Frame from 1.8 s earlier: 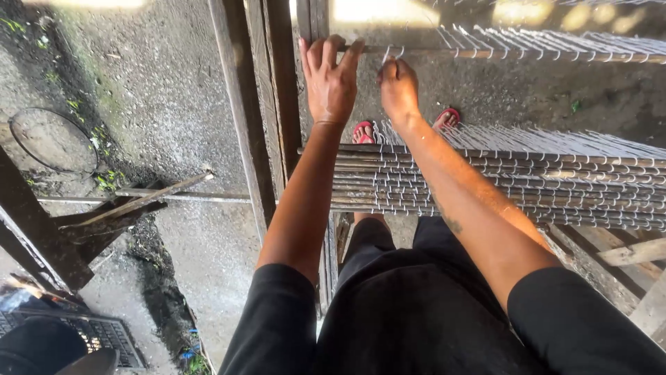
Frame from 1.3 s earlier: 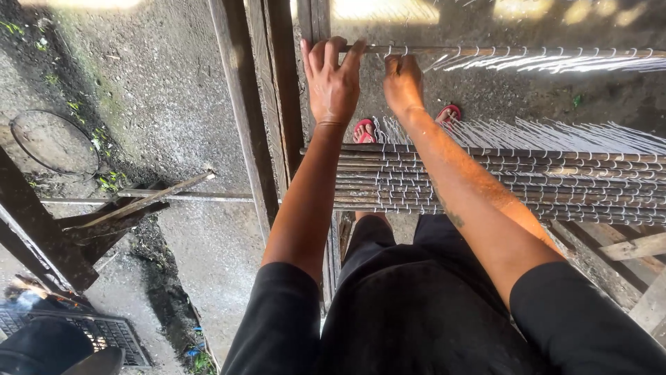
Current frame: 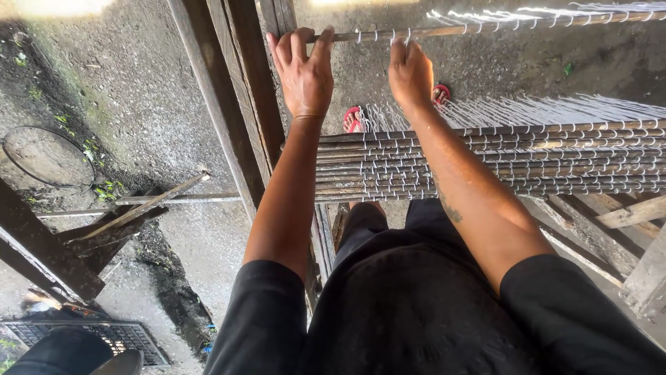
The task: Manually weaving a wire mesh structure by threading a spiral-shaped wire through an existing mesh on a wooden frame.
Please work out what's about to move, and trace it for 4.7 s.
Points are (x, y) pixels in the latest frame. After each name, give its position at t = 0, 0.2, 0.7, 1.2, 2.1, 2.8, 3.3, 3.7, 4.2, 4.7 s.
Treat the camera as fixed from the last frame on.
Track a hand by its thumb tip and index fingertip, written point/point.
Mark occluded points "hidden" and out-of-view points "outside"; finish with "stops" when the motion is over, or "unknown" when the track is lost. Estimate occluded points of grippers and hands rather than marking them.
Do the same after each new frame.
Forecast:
thin wooden rod with white strings: (484, 26) (492, 27) (503, 23) (501, 25) (508, 26) (500, 29) (509, 25) (511, 26) (509, 26) (509, 32)
right hand: (399, 40)/(394, 61) (398, 42)/(400, 56) (437, 44)/(427, 53) (432, 36)/(427, 61) (455, 44)/(444, 56) (454, 37)/(442, 53) (459, 43)/(463, 36) (506, 33)/(494, 33) (495, 37)/(480, 57) (489, 34)/(477, 41)

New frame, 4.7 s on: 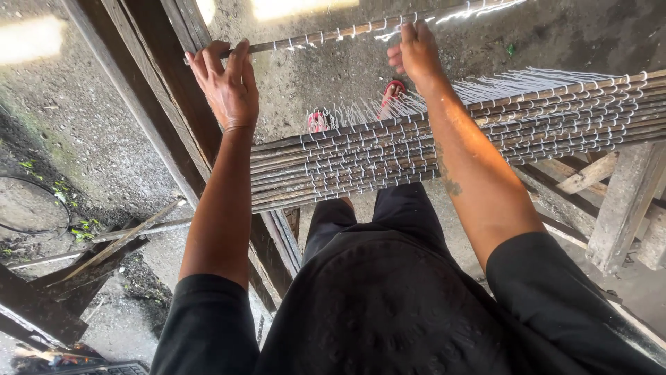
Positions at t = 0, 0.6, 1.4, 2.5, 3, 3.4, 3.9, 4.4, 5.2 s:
thin wooden rod with white strings: (416, 18) (445, 12) (452, 10) (458, 8) (456, 9) (459, 9) stops
left hand: (243, 49)/(250, 41) (246, 86)/(238, 46) (249, 111)/(238, 47) (253, 113)/(240, 47) stops
right hand: (406, 23)/(400, 31) (435, 25)/(428, 35) (426, 22)/(420, 34) (462, 13)/(456, 34) (447, 7)/(442, 27) (453, 32)/(464, 37) (505, 9)/(490, 5) (486, 10)/(477, 30) (553, 10)/outside

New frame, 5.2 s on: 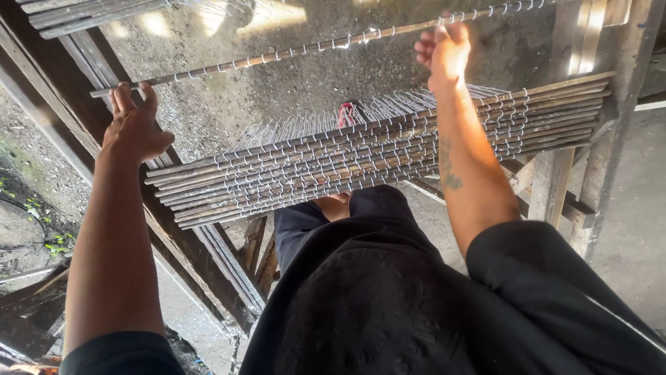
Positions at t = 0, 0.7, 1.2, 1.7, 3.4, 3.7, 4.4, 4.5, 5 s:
right hand: (442, 35)/(436, 22) (410, 33)/(407, 45) (410, 32)/(409, 43) (455, 29)/(463, 10) (459, 28)/(452, 37) (459, 27)/(450, 28) (491, 35)/(480, 33) (489, 29)/(477, 33) (515, 27)/(508, 23)

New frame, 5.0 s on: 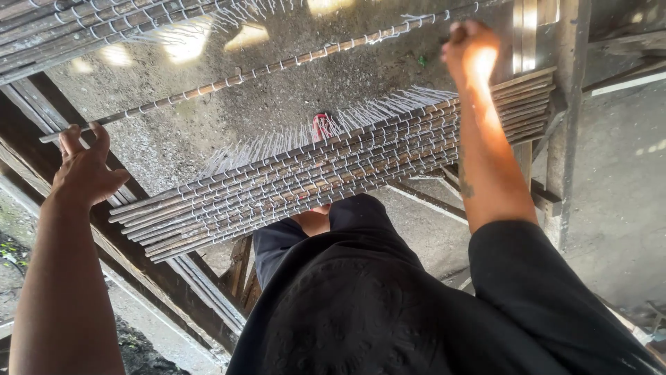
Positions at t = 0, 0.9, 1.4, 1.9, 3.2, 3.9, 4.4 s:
thin wooden rod with white strings: (302, 57) (309, 88) (342, 185) (340, 192) stops
thin wooden rod with white strings: hidden hidden hidden hidden (314, 19) (267, 29) (253, 23)
left hand: (125, 176)/(99, 125) (136, 184)/(123, 144) (191, 244)/(173, 231) (316, 309)/(313, 299) (147, 222)/(136, 208) (63, 83)/(53, 70) (81, 100)/(74, 85)
right hand: (460, 28)/(454, 25) (500, 64)/(483, 33) (501, 125)/(501, 108) (405, 204)/(404, 200) (310, 24)/(303, 18) (235, 115)/(225, 101) (162, 97)/(178, 62)

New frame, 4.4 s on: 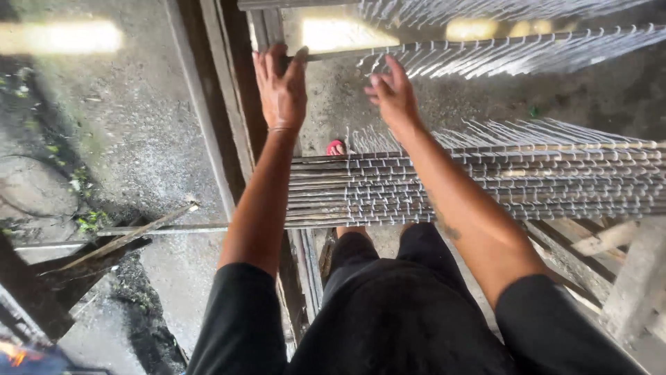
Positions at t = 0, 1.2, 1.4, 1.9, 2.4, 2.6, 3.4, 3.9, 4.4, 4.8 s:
thin wooden rod with white strings: (499, 42) (473, 36) (462, 39) (456, 39) (446, 39) (442, 38) (454, 37) (449, 38) (451, 38) (454, 36)
left hand: (293, 68)/(298, 54) (299, 65)/(306, 33) (298, 61)/(306, 30) (298, 56)/(303, 38) (297, 57)/(303, 36) (296, 57)/(304, 36) (294, 55)/(302, 36) (293, 54)/(301, 37) (297, 53)/(302, 39) (301, 47)/(301, 36)
right hand: (366, 85)/(385, 58) (375, 51)/(362, 65) (374, 52)/(360, 62) (343, 57)/(338, 73) (338, 53)/(339, 75) (338, 53)/(337, 76) (395, 48)/(394, 34) (364, 53)/(362, 72) (366, 43)/(373, 51) (432, 47)/(424, 49)

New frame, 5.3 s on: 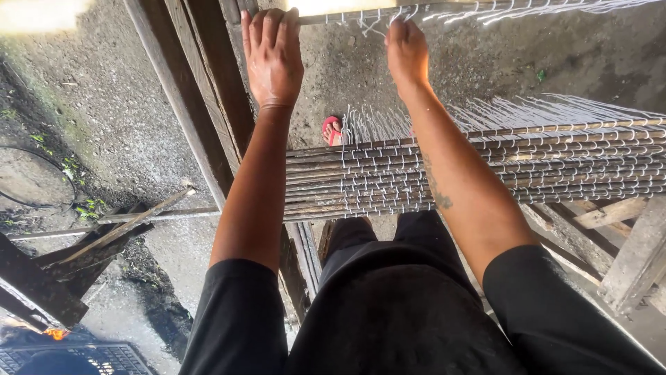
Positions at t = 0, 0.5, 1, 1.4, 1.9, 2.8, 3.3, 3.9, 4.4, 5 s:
thin wooden rod with white strings: (463, 6) (458, 8) (455, 6) (471, 7) (464, 7) (471, 6) (484, 8) (482, 13) (508, 8) (499, 10)
right hand: (398, 26)/(389, 42) (399, 20)/(397, 46) (460, 38)/(459, 32) (446, 25)/(429, 36) (442, 19)/(435, 24) (467, 27)/(473, 2) (479, 21)/(466, 26) (470, 20)/(460, 36) (528, 29)/(528, 21) (487, 25)/(479, 39)

